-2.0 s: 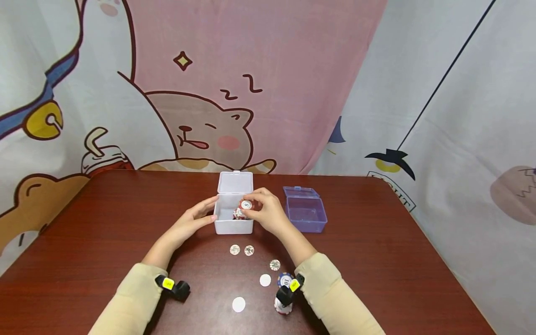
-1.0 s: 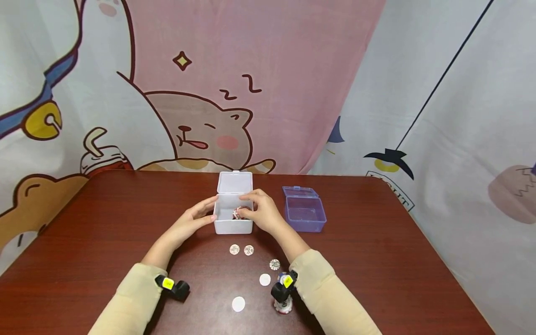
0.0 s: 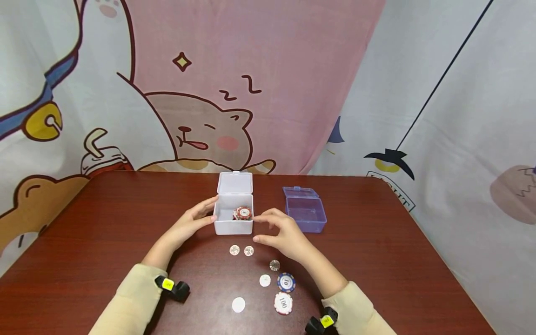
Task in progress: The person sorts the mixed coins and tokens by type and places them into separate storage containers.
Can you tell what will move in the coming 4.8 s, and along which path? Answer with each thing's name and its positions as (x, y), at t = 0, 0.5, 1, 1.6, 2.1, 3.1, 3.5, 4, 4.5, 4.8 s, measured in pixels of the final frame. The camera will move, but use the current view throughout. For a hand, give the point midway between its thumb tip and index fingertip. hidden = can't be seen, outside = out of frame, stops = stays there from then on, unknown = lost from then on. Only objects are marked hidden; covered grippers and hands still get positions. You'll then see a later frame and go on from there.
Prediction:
blue and white poker chip: (286, 282) (286, 282) (286, 282) (286, 282) (286, 282) (287, 282) (285, 275) (278, 259) (265, 247) (260, 238)
right hand: (258, 231) (268, 248) (278, 264) (289, 279) (291, 284) (290, 285) (287, 278) (281, 262) (268, 249) (264, 239)

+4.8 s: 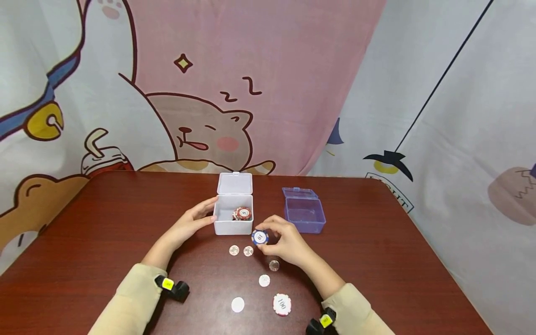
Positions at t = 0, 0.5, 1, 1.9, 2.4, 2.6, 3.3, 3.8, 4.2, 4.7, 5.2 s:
blue and white poker chip: (260, 237) (254, 220) (248, 209) (241, 206) (241, 211) stops
right hand: (263, 239) (256, 222) (251, 210) (244, 207) (245, 205) (246, 206) (258, 226) (262, 248) (267, 264) (273, 285) (281, 300)

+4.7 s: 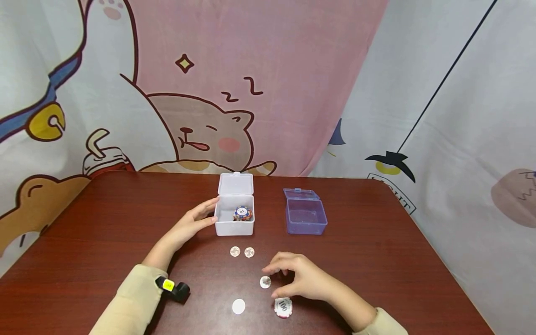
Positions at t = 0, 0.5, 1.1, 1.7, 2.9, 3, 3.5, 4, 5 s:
white poker chip marked 100: (283, 306) (283, 306) (284, 305) (283, 307) (276, 284) (274, 281) (266, 262) (260, 246) (249, 213)
right hand: (274, 286) (283, 301) (287, 310) (286, 311) (280, 287) (278, 284) (270, 264) (263, 248) (252, 214)

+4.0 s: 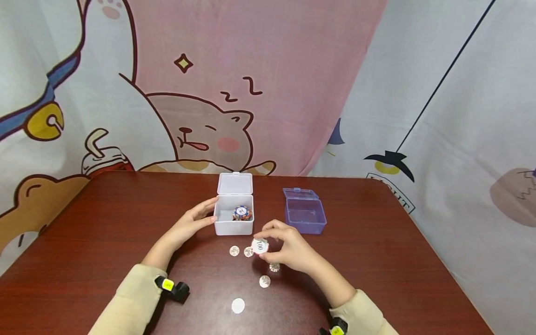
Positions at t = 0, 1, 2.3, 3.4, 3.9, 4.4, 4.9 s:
white poker chip marked 100: (260, 246) (249, 213) (242, 205) (242, 211) stops
right hand: (262, 248) (252, 214) (244, 206) (254, 204) (270, 204) (290, 203) (314, 205)

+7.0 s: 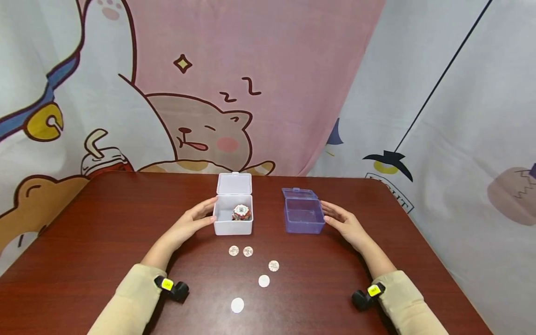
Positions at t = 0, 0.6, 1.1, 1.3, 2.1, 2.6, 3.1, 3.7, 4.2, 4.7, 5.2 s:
silver coin: (234, 250) (234, 250) (234, 250) (234, 250) (234, 250) (234, 251) (234, 252) (231, 253) (231, 250) (238, 251) (253, 253)
left hand: (222, 209) (217, 207) (211, 229) (219, 240) (236, 250) (240, 252) (240, 253) (236, 256) (236, 251) (243, 252) (259, 254)

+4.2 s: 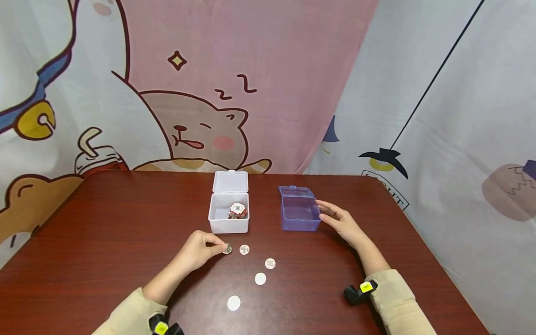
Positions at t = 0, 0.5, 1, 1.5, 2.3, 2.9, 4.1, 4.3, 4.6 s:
silver coin: (227, 248) (234, 250) (250, 251) (266, 239) (286, 217) (291, 206) (290, 205) (290, 205) (289, 220)
left hand: (232, 249) (239, 251) (255, 252) (272, 240) (291, 217) (297, 205) stops

